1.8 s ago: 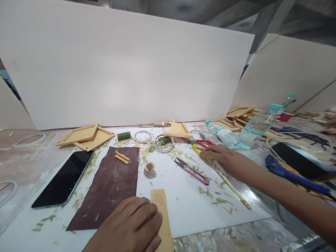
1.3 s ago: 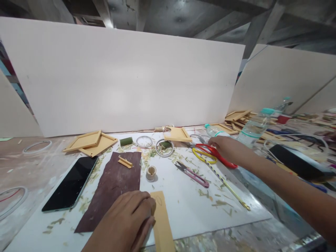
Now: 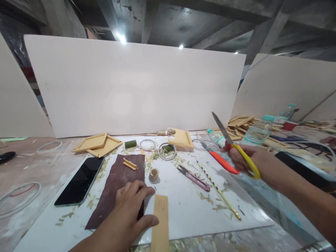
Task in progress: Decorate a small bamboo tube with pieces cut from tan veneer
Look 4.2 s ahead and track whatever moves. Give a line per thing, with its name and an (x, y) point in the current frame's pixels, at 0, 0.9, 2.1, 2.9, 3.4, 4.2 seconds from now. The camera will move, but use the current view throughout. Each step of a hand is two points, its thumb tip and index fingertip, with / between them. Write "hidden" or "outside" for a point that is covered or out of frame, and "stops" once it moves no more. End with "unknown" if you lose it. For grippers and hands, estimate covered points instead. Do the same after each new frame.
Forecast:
scissors with red and yellow handles: (223, 144) (184, 175) (184, 181) (180, 195) (180, 199) (179, 198)
long tan veneer strip: (161, 225) (156, 229) (143, 197) (140, 190) (144, 198) (145, 197)
left hand: (157, 214)/(158, 196) (157, 203)/(156, 202) (152, 180)/(148, 200) (146, 177)/(143, 200) (153, 182)/(152, 207) (152, 181)/(153, 205)

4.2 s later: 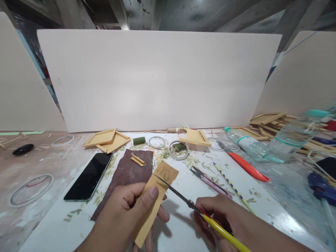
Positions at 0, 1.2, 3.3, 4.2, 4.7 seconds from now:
scissors with red and yellow handles: (201, 213) (197, 210) (222, 185) (206, 202) (204, 214)
long tan veneer strip: (155, 203) (153, 203) (185, 221) stops
small tan veneer piece with pencil outline: hidden hidden (163, 196) (149, 164) (151, 171)
left hand: (164, 185)/(164, 213) (163, 186)/(164, 214) (161, 201)/(155, 190) (152, 168)/(150, 190) (154, 174)/(145, 197)
right hand: (208, 248)/(209, 235) (193, 241)/(211, 236) (252, 212)/(204, 202) (215, 223)/(204, 229) outside/(209, 246)

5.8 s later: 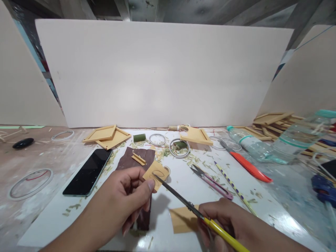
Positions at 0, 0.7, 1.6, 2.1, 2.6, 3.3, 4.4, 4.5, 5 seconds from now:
scissors with red and yellow handles: (202, 218) (200, 217) hidden hidden (196, 220) (211, 167) (196, 171) stops
long tan veneer strip: (184, 220) (184, 220) (184, 220) (184, 220) (184, 220) (184, 220) (191, 219) (204, 203) (232, 168)
small tan veneer piece with pencil outline: (156, 175) (155, 176) (157, 181) (161, 187) (159, 194) (153, 188) (157, 196) (157, 196) (156, 189)
left hand: (159, 178)/(149, 197) (158, 177)/(147, 199) (165, 181)/(150, 203) (167, 187)/(156, 209) (169, 189)/(157, 208) (154, 186)/(151, 195) (155, 193)/(159, 200) (156, 193)/(160, 202) (156, 189)/(159, 198)
right hand: (200, 238)/(214, 249) (198, 248)/(217, 246) unknown

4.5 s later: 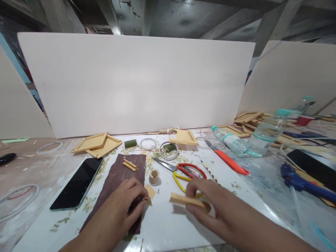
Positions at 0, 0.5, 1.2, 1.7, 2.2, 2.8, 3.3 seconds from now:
scissors with red and yellow handles: (181, 172) (181, 172) (180, 170) (185, 155) (188, 172) (182, 197) (179, 205)
long tan veneer strip: (189, 201) (215, 166) stops
small tan veneer piece with pencil outline: (147, 200) (145, 193) (142, 198) (142, 193) (145, 184) (138, 179) (137, 184)
left hand: (146, 197)/(150, 205) (145, 192)/(149, 202) (147, 199)/(145, 204) (152, 188)/(146, 197) (149, 182)/(144, 193) (143, 177)/(141, 191) (141, 183)/(131, 203)
right hand: (192, 202)/(191, 202) (221, 175)/(216, 165) (190, 178)/(195, 176) (182, 164)/(181, 169) (186, 195)/(195, 214) (185, 222)/(178, 223) (188, 234)/(188, 233)

